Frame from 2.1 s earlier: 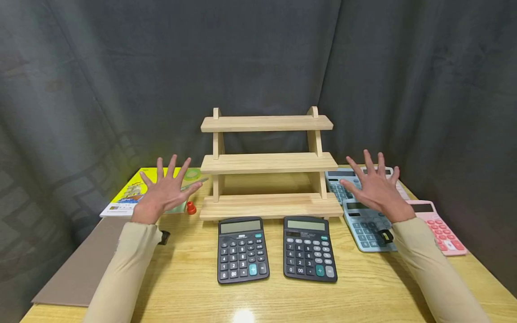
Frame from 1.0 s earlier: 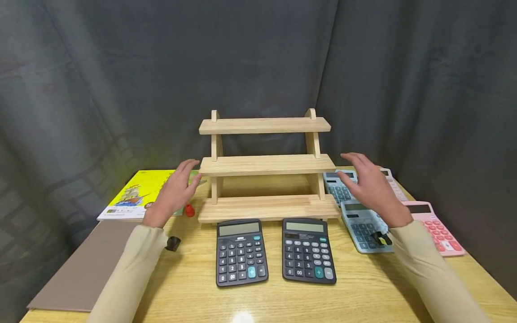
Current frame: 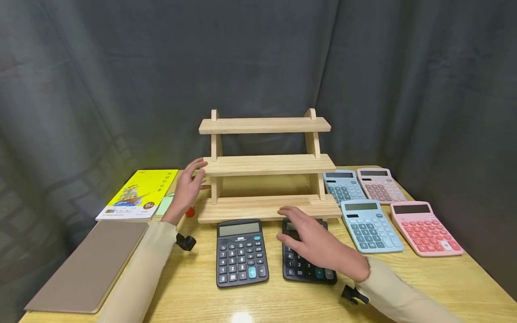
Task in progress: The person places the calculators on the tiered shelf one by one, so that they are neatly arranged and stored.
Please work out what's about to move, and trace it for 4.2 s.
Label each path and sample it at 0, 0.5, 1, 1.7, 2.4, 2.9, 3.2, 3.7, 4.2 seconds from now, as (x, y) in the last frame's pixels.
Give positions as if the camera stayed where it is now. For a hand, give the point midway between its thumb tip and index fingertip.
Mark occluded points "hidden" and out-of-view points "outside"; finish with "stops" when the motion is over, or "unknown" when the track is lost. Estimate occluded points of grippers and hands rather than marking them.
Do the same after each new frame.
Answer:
black calculator with bright teal keys: (242, 252) (242, 252) (240, 252) (231, 257) (235, 256) (245, 244) (253, 210) (251, 152) (242, 123)
right hand: (279, 225) (259, 248) (245, 259) (225, 269) (237, 268) (250, 255) (257, 220) (252, 157) (241, 131)

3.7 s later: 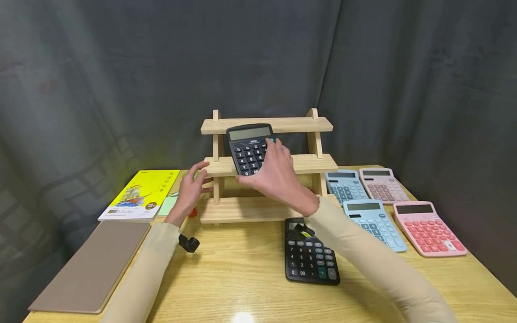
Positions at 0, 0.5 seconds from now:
black calculator with bright teal keys: (253, 152) (244, 124)
right hand: (254, 157) (243, 131)

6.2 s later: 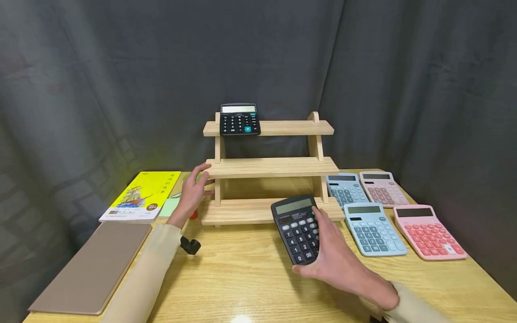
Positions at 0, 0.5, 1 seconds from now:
black calculator with grey and green keys: (300, 230) (309, 180) (306, 137)
right hand: (307, 237) (317, 184) (312, 140)

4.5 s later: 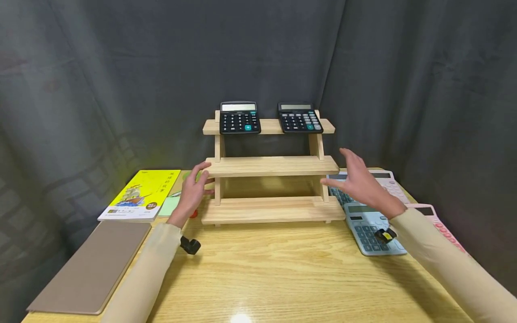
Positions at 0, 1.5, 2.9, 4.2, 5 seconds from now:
light blue calculator: (373, 229) (370, 228) (373, 226) (302, 190) (259, 167)
right hand: (337, 163) (377, 235) (380, 233) (311, 198) (261, 171)

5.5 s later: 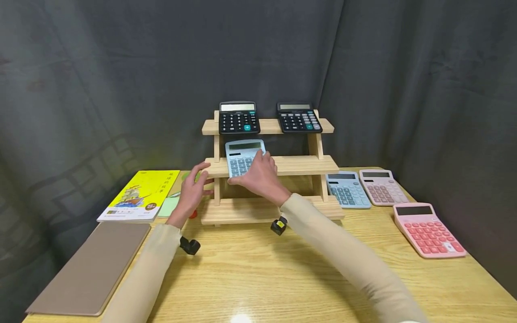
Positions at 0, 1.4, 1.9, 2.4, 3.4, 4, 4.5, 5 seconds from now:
right hand: (247, 164) (238, 163) (250, 163) (288, 182) (396, 218) (437, 228) (437, 231) (433, 235)

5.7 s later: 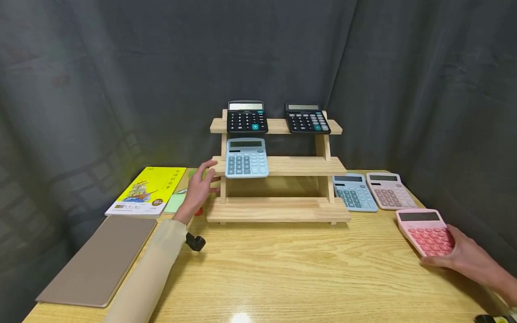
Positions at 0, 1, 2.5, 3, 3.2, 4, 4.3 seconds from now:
pink calculator with coral keys: (427, 234) (400, 216) (312, 166) (308, 159) stops
right hand: (442, 241) (409, 224) (316, 171) (308, 166) (310, 163) (313, 162) (343, 163)

